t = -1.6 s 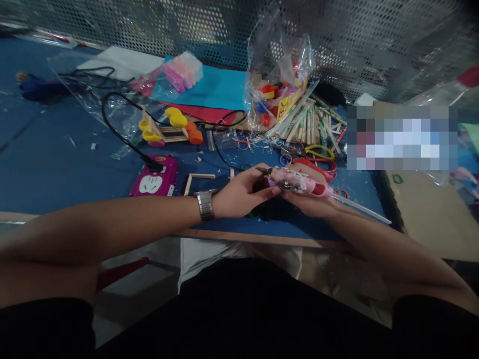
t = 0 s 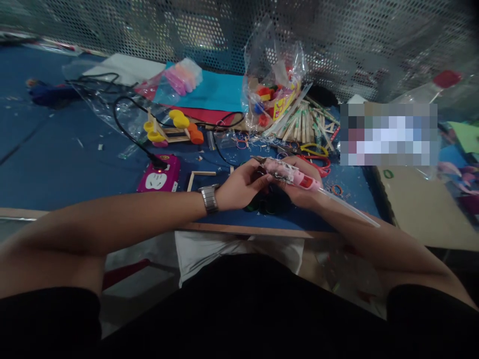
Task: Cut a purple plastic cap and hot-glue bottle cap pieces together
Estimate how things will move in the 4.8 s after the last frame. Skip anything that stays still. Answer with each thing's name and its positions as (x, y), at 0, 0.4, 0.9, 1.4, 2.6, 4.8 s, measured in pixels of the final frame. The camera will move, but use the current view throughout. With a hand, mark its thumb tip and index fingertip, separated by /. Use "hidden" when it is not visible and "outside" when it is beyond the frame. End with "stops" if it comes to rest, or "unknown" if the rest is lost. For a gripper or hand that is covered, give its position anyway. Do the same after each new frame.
pink hot glue gun: (288, 174) (290, 178) (291, 174) (291, 178) (279, 184) (312, 144)
purple plastic bottle cap: (271, 176) (272, 177) (274, 177) hidden (260, 161) (272, 147)
left hand: (278, 176)/(267, 175) (283, 180)/(274, 171) (280, 177)/(273, 167) (283, 185)/(274, 172) (264, 183)/(263, 159) (278, 158)/(273, 138)
right hand: (270, 179)/(274, 173) (274, 182)/(277, 174) (272, 179)/(278, 172) (273, 184)/(278, 175) (271, 188)/(272, 182) (284, 149)/(293, 142)

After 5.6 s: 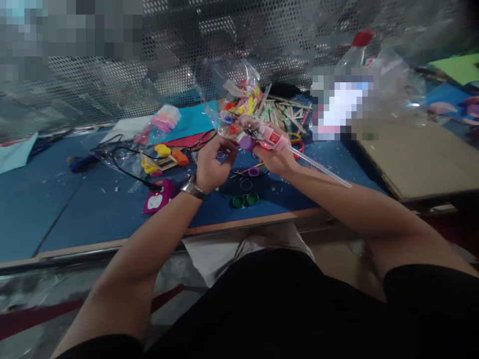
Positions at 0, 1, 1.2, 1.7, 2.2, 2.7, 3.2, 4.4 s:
pink hot glue gun: (265, 134) (262, 134) (263, 132) (268, 127) (272, 126) (259, 133) stops
purple plastic bottle cap: (245, 144) (241, 150) (236, 146) (221, 138) (233, 145) (240, 152) (240, 151) (237, 147)
left hand: (241, 153)/(234, 149) (245, 156)/(243, 148) (238, 148)/(235, 141) (227, 140)/(221, 133) (239, 150)/(231, 138) (245, 160)/(239, 146) (244, 159)/(239, 145) (240, 153)/(234, 141)
right hand: (247, 143)/(258, 142) (244, 147)/(251, 144) (244, 143)/(252, 140) (245, 137)/(255, 139) (247, 132)/(255, 134) (238, 144)/(249, 142) (241, 143)/(251, 142) (242, 143)/(251, 144)

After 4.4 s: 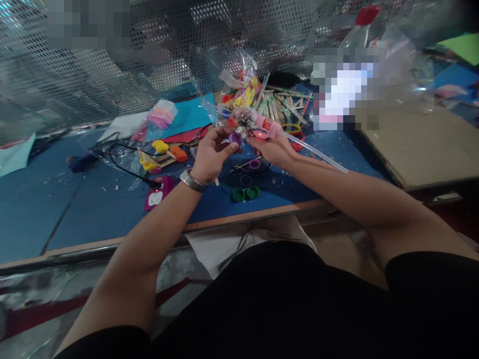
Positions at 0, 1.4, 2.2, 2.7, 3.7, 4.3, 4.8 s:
pink hot glue gun: (258, 125) (265, 121) (259, 125) (255, 128) (270, 106) (279, 131) (272, 137)
purple plastic bottle cap: (235, 140) (228, 133) (235, 140) (236, 142) (223, 144) (230, 138) (235, 143)
left hand: (239, 146)/(233, 134) (230, 139)/(224, 126) (240, 151)/(231, 134) (241, 151)/(232, 135) (217, 125)/(226, 135) (235, 141)/(237, 132) (243, 153)/(238, 136)
right hand: (241, 136)/(250, 136) (242, 132)/(249, 132) (236, 138)/(248, 137) (234, 142)/(247, 137) (247, 123)/(261, 126) (259, 149)/(272, 145) (257, 154)/(264, 147)

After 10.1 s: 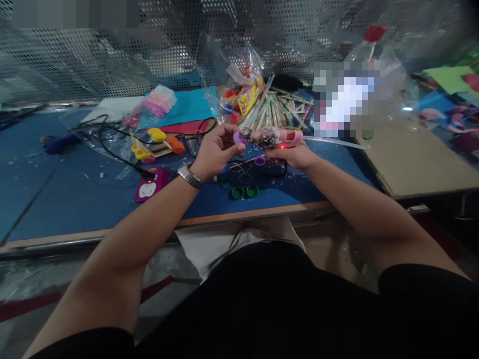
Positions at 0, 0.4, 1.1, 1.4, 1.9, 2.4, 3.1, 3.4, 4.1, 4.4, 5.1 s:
left hand: (247, 149)/(239, 136) (248, 151)/(239, 137) (248, 153)/(239, 137) (248, 152)/(239, 137) (247, 151)/(240, 137) (246, 151)/(239, 137) (242, 150)/(237, 137) (242, 148)/(237, 138) (239, 145)/(235, 134) (237, 144)/(233, 136) (235, 143)/(231, 136)

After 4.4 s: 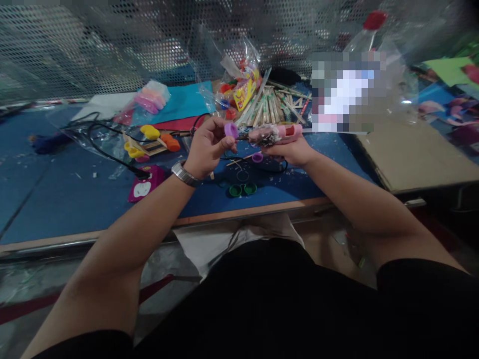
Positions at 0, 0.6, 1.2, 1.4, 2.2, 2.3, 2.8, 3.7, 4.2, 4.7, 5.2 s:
left hand: (233, 140)/(229, 132) (230, 139)/(227, 132) (229, 138)/(227, 131) (227, 137)/(226, 131) (226, 136)/(227, 131) (227, 136)/(227, 131) (227, 137)/(227, 132) (230, 138)/(229, 135) (233, 141)/(230, 138) (235, 141)/(231, 141) (238, 143)/(234, 142)
right hand: (258, 153)/(259, 144) (258, 151)/(258, 143) (260, 150)/(265, 147) (260, 150)/(268, 147) (258, 148)/(269, 146) (258, 148)/(271, 147) (259, 145)/(272, 146) (258, 143)/(271, 143) stops

